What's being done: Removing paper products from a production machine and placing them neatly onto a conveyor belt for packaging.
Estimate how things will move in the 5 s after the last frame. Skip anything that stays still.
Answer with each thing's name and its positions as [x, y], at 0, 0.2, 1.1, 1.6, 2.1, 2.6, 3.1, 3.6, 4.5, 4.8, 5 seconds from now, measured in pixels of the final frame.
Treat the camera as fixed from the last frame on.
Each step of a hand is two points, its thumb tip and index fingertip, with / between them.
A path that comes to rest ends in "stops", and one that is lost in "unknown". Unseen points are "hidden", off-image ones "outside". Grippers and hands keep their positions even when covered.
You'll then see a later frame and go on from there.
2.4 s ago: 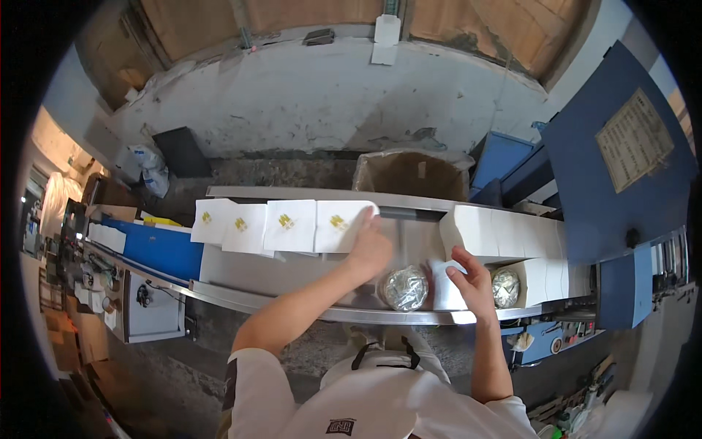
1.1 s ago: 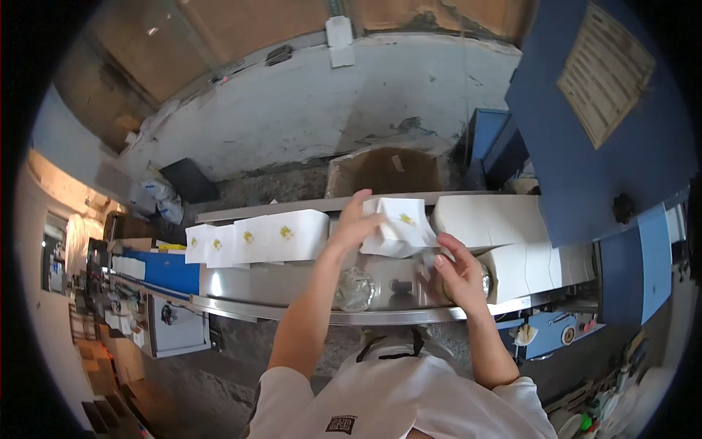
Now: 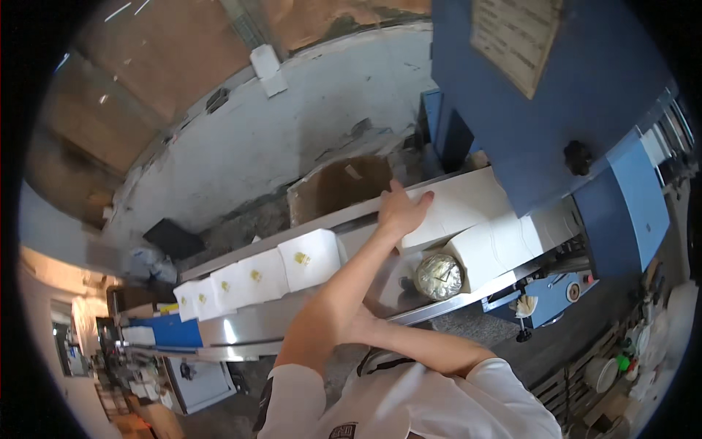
white napkin stack with gold logo: [417, 214] [428, 214] [373, 190] [372, 288] [375, 282] [364, 327] [336, 401] [295, 436] [170, 388] [143, 347] [143, 332]
round tape-wrapped metal weight: hidden hidden [377, 252] [417, 222] stops
left hand: [437, 195]/[399, 182] [445, 198]/[409, 183] [340, 188]/[346, 177] [369, 272]/[364, 252] [381, 272]/[378, 264] [342, 303]/[375, 299] [313, 387]/[343, 372] outside/[293, 413] [194, 404]/[198, 397] [226, 415]/[228, 415] [246, 433]/[251, 434]
right hand: [322, 322]/[320, 305] [347, 325]/[344, 301] [376, 296]/[371, 256] [393, 259]/[402, 228] [384, 278]/[400, 256] [411, 316]/[419, 287] [366, 387]/[384, 360] [317, 422]/[324, 402] [179, 379]/[180, 359] [153, 338]/[155, 326] [152, 327]/[159, 315]

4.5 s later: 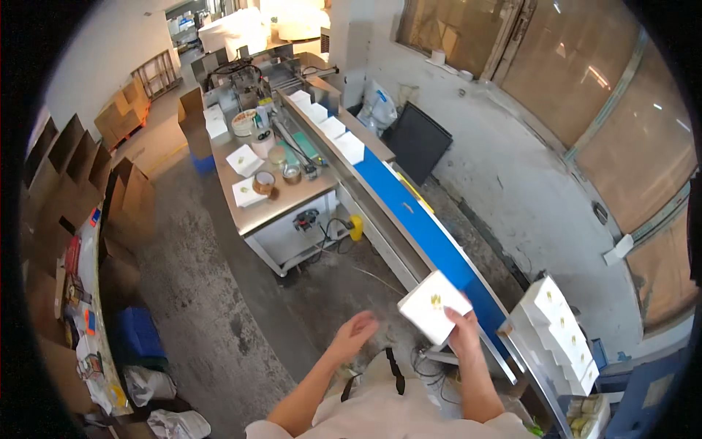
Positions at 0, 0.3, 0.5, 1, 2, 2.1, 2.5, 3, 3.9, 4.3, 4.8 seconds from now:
white napkin stack with gold logo: [543, 299] [543, 299] [543, 299] [543, 299] [543, 299] [543, 299] [543, 299] [541, 295] [477, 248] [408, 202] [383, 200]
white napkin stack with gold logo: [435, 306] [418, 194] [382, 160] [363, 164] [370, 165] stops
left hand: [378, 327]/[375, 317] [326, 340]/[314, 334] [293, 362]/[290, 362] [303, 317]/[300, 319] [380, 243]/[375, 249] [409, 247]/[405, 253] [518, 273]/[509, 279] [535, 280]/[527, 287] [471, 236]/[469, 241] [408, 202]/[407, 206] [390, 191]/[382, 188]
right hand: [450, 312]/[459, 293] [428, 208]/[433, 201] [388, 173]/[397, 175] [369, 176]/[381, 182] [466, 251]/[466, 252] [493, 283]/[492, 283] [584, 380]/[582, 380] [590, 375]/[586, 377] [511, 274]/[506, 274] [423, 208]/[419, 215] [389, 203]/[395, 218]

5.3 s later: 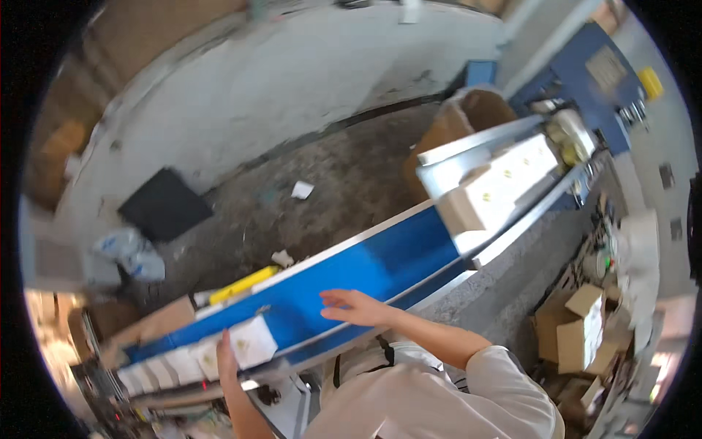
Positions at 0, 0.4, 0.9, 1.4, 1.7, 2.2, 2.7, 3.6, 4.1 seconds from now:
white napkin stack with gold logo: [480, 203] [480, 203] [458, 217] [391, 264] [312, 316] [290, 326] [283, 334] [287, 328] [287, 328]
white napkin stack with gold logo: [542, 151] [542, 151] [528, 159] [531, 167] stops
left hand: [227, 332]/[235, 335] [306, 275]/[286, 270] [442, 204]/[422, 196] [365, 251]/[364, 232] [302, 301]/[297, 287] [287, 317]/[280, 309] [273, 328]/[263, 323] [237, 331]/[237, 328] [226, 337]/[220, 335]
right hand: [328, 315]/[325, 296] [557, 153]/[561, 149] [536, 160]/[536, 151] [427, 215]/[417, 210] [330, 282]/[327, 280] [299, 311]/[312, 293] [301, 322]/[306, 299] [250, 336]/[260, 325] [244, 348]/[263, 321]

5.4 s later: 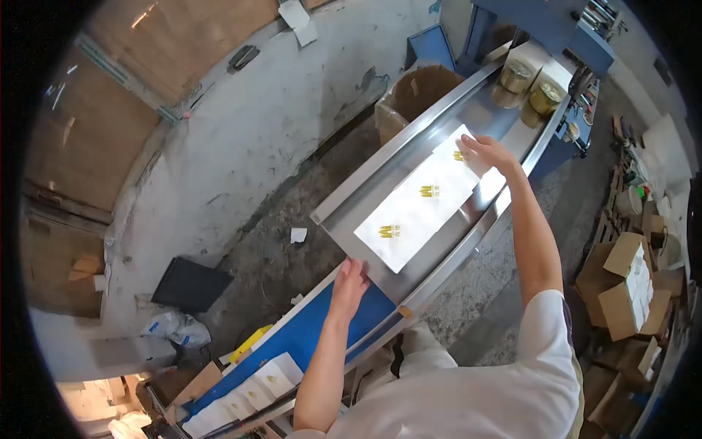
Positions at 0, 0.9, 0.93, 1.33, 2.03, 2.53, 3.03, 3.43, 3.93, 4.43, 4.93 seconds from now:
white napkin stack with gold logo: [393, 232] [313, 357] [312, 357] [313, 354] [305, 354] [305, 354] [305, 354] [305, 354] [305, 354] [313, 352] [318, 350]
white napkin stack with gold logo: [433, 192] [433, 192] [433, 192] [433, 192] [433, 192] [370, 269] [332, 328] [346, 326] stops
white napkin stack with gold logo: [463, 156] [437, 197] [437, 197] [437, 197] [437, 197] [413, 218] [401, 238] stops
left hand: [357, 259]/[361, 254] [295, 347]/[308, 341] [295, 347]/[308, 341] [306, 348]/[310, 343] [286, 331]/[279, 324] [354, 272]/[349, 260] [314, 320]/[322, 309] [341, 316]/[337, 311] [328, 319]/[324, 317] [285, 347]/[294, 345] [292, 339]/[300, 341]
right hand: [467, 138]/[468, 146] [306, 344]/[313, 332] [305, 348]/[312, 334] [306, 347]/[318, 333] [402, 227]/[401, 209] [417, 202]/[421, 197] [354, 286]/[358, 278] [345, 321]/[349, 309] [348, 313]/[357, 302] [304, 344]/[324, 324] [302, 348]/[326, 322]

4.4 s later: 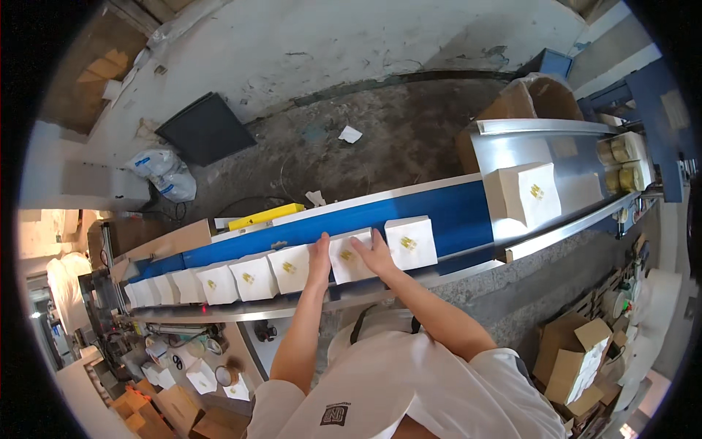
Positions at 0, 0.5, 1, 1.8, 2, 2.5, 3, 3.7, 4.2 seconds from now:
white napkin stack with gold logo: [351, 256] [353, 256] [353, 253] [372, 252] stops
white napkin stack with gold logo: [528, 194] [528, 194] [528, 194] [528, 194] [528, 194] [528, 194] [528, 194] [528, 194] [512, 192]
left hand: [325, 235]/[326, 238] [334, 231]/[329, 237] [337, 235]/[319, 233] [396, 233]/[384, 234] [396, 232]/[387, 236] [390, 231]/[380, 234] [387, 230]/[384, 232] [391, 228]/[371, 223] [490, 192]/[466, 181]
right hand: [354, 241]/[377, 231] [347, 245]/[377, 230] [358, 247]/[377, 222] [409, 236]/[420, 220] [409, 237]/[414, 223] [411, 237]/[424, 220] [409, 244]/[418, 237] [451, 237]/[454, 214] [531, 181]/[524, 176]

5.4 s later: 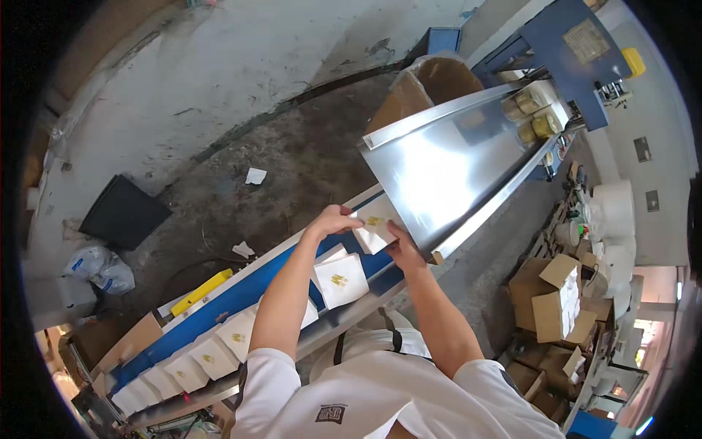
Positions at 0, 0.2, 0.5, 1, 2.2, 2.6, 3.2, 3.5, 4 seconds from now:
white napkin stack with gold logo: [376, 223] [383, 226] [378, 238] [379, 243] stops
left hand: [366, 223]/[358, 218] [370, 226]/[363, 226] [363, 241]/[357, 237] [362, 250]/[355, 241] [323, 269]/[319, 266] [321, 266]/[313, 267] [325, 278]/[330, 278] [328, 278]/[332, 275] [312, 268]/[313, 267]
right hand: [392, 223]/[392, 219] [402, 225]/[403, 219] [396, 236]/[397, 232] [383, 255]/[396, 244] [346, 311]/[365, 307] [342, 319]/[357, 300] [349, 302]/[356, 286] [346, 269]/[358, 257] [344, 271]/[358, 252]

